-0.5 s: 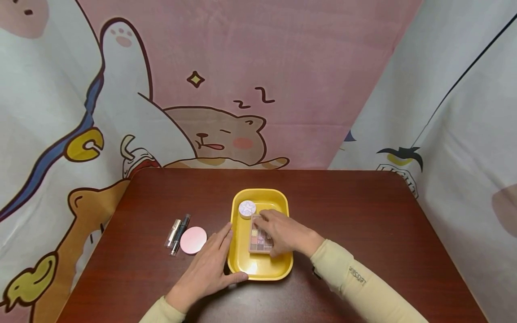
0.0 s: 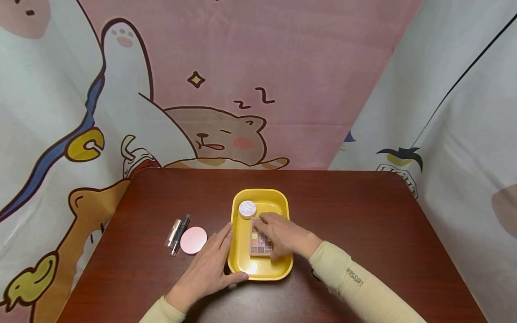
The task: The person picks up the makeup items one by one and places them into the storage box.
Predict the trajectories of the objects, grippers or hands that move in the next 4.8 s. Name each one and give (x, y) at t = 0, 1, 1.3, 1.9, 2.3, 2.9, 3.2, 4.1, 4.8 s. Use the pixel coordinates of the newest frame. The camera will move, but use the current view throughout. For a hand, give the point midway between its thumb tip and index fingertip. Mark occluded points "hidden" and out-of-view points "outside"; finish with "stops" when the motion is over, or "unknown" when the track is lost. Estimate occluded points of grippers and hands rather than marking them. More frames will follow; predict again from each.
right hand: (268, 243) (268, 241) (267, 240) (268, 239) (270, 240) (268, 236) (267, 235) (282, 232) (289, 236)

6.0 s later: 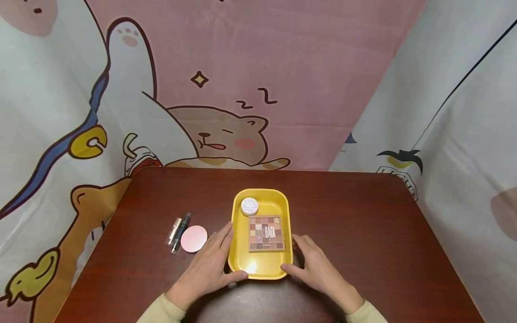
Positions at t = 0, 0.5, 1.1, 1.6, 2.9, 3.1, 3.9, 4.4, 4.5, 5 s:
right hand: (291, 252) (288, 256) (287, 258) (286, 258) (286, 264) (287, 267) (290, 273) stops

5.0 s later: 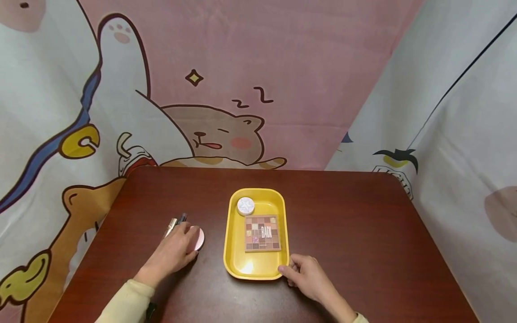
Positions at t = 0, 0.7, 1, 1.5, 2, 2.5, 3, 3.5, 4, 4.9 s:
round pink compact: (191, 239) (193, 238) (195, 236) (199, 232) (202, 229) (206, 224) (213, 220) (220, 218) (227, 216) (239, 221)
left hand: (202, 241) (205, 240) (206, 237) (210, 233) (213, 231) (217, 228) (223, 224) (231, 223) (238, 219) (248, 225)

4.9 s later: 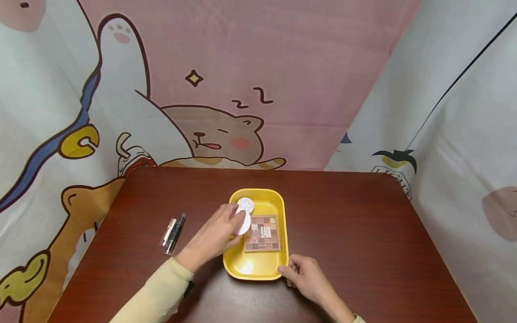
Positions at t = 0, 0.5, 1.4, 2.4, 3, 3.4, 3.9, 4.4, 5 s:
round pink compact: (238, 222) (244, 224) (253, 223) (259, 219) (260, 216) (263, 213) (266, 211) stops
left hand: (248, 226) (254, 228) (261, 229) (267, 223) (269, 220) (272, 218) stops

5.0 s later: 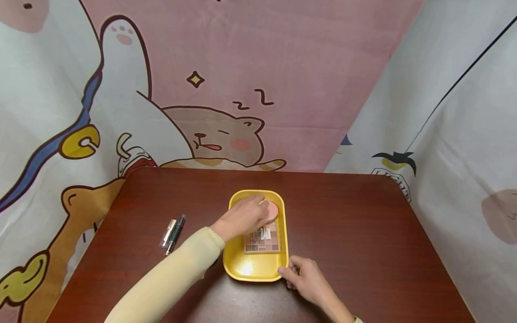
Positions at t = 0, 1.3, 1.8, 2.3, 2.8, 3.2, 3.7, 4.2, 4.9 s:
left hand: (270, 216) (248, 215) (231, 217) (215, 218) (200, 224) (196, 228) (194, 231) (193, 232) (190, 235)

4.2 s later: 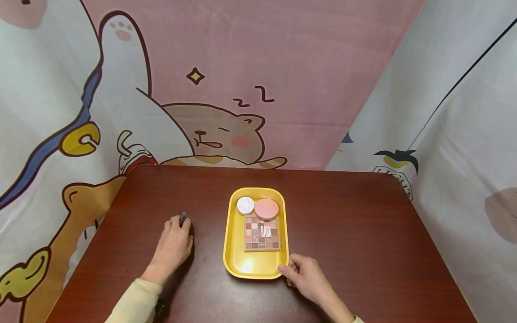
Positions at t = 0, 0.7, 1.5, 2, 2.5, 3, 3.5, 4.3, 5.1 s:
black makeup pen: (178, 231) (185, 233) (189, 231) (197, 228) (203, 226) (211, 223) (219, 223) (234, 227) hidden
left hand: (193, 230) (190, 233) (193, 230) (202, 224) (211, 219) (221, 215) (228, 215) (242, 218) (251, 226)

